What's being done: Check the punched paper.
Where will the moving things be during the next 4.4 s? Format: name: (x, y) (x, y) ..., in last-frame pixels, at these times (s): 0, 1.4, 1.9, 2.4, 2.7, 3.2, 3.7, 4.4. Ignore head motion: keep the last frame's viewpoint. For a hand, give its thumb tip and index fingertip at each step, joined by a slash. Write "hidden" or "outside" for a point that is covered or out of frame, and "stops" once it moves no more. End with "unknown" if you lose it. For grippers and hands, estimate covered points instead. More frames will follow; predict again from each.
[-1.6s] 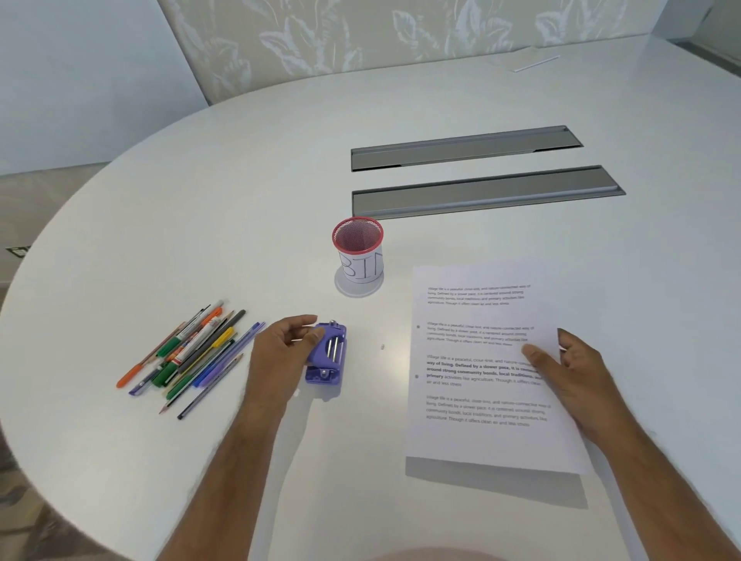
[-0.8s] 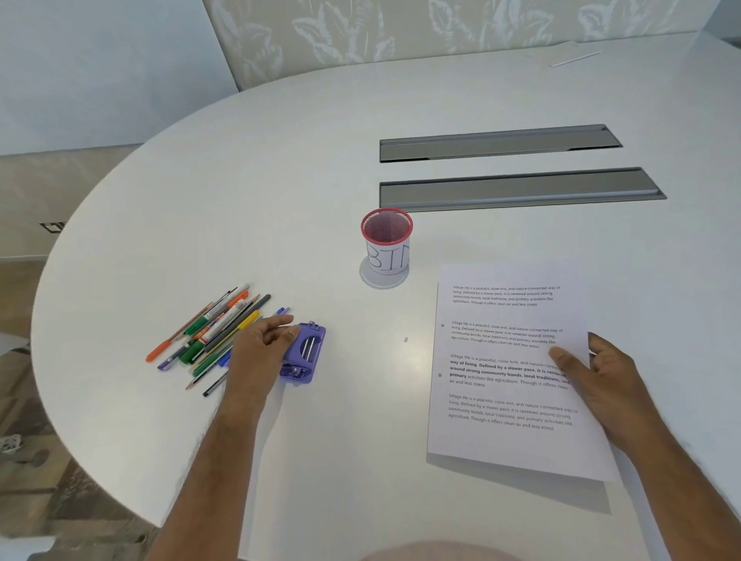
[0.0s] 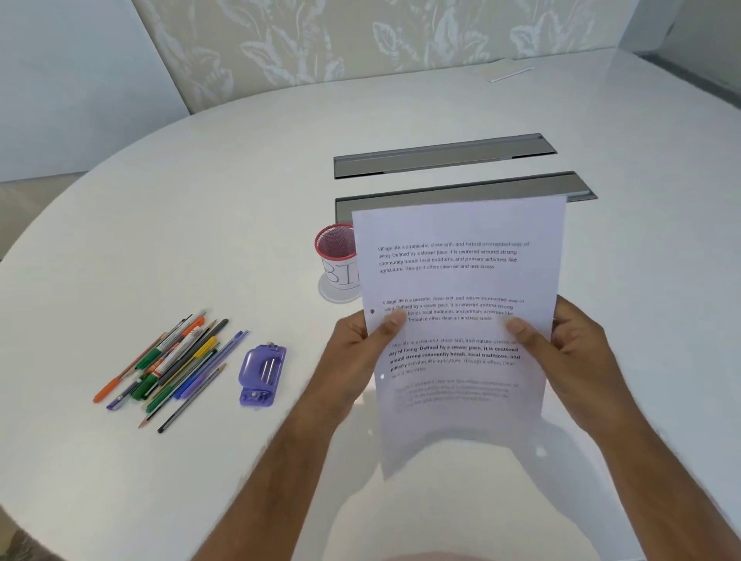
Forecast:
printed white paper sheet: (456, 327) (404, 273) (431, 336) (440, 313) (432, 343) (436, 277) (479, 257) (452, 304)
left hand: (398, 314)/(412, 311) (389, 310)/(385, 276) (284, 306)/(323, 299) (340, 328)/(345, 313) (356, 359)/(358, 349) (353, 322)/(347, 303) (350, 328)/(352, 309) (390, 322)/(393, 304)
right hand: (514, 320)/(508, 300) (487, 327)/(485, 296) (517, 336)/(517, 298) (520, 322)/(537, 301) (502, 350)/(512, 332) (500, 319)/(512, 310) (534, 292)/(533, 263) (506, 302)/(505, 284)

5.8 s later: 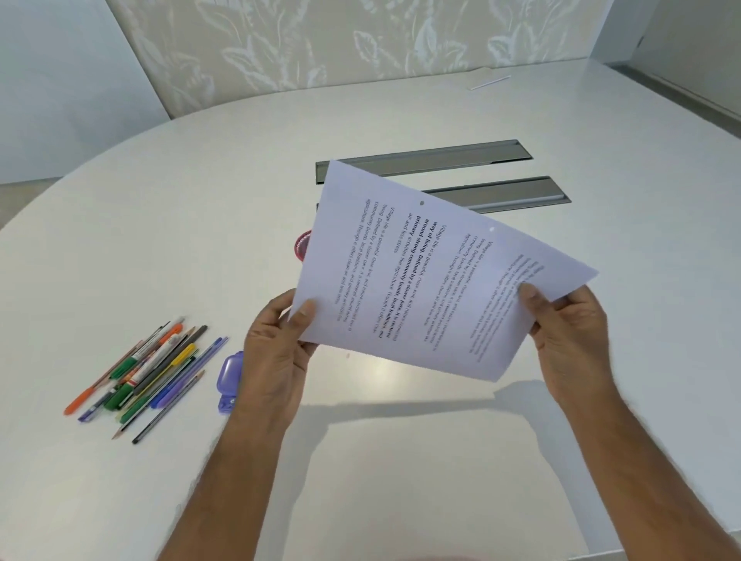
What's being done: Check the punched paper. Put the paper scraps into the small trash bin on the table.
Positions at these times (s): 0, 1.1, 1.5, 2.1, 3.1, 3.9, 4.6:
printed white paper sheet: (426, 281) (433, 296) (429, 285) (474, 336) (513, 374) stops
left hand: (312, 305)/(309, 288) (370, 334)/(362, 321) (382, 335)/(382, 312) (392, 347)/(396, 326) (457, 378)/(464, 361) (337, 365)/(334, 354) (343, 355)/(342, 357)
right hand: (527, 288)/(531, 265) (503, 297)/(538, 278) (468, 317)/(468, 307) (523, 311)/(518, 301) (542, 349)/(560, 347) (413, 353)/(411, 352) (358, 348)/(357, 350)

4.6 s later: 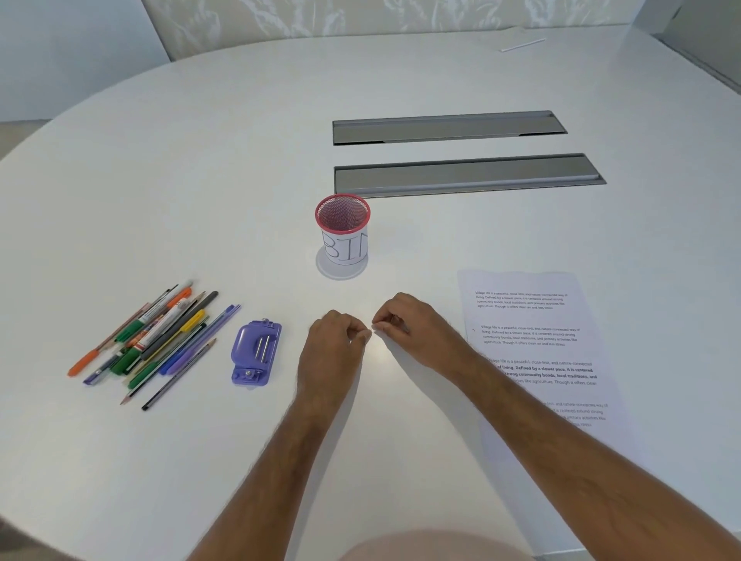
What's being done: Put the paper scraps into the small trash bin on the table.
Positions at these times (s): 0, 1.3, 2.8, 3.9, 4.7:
left hand: (364, 331)/(363, 334) (363, 334)/(359, 333) (351, 322)/(350, 325) (340, 264)/(340, 269) (342, 205)/(331, 197)
right hand: (380, 325)/(379, 327) (384, 324)/(386, 323) (383, 326)/(382, 330) (383, 249)/(385, 256) (352, 205)/(355, 200)

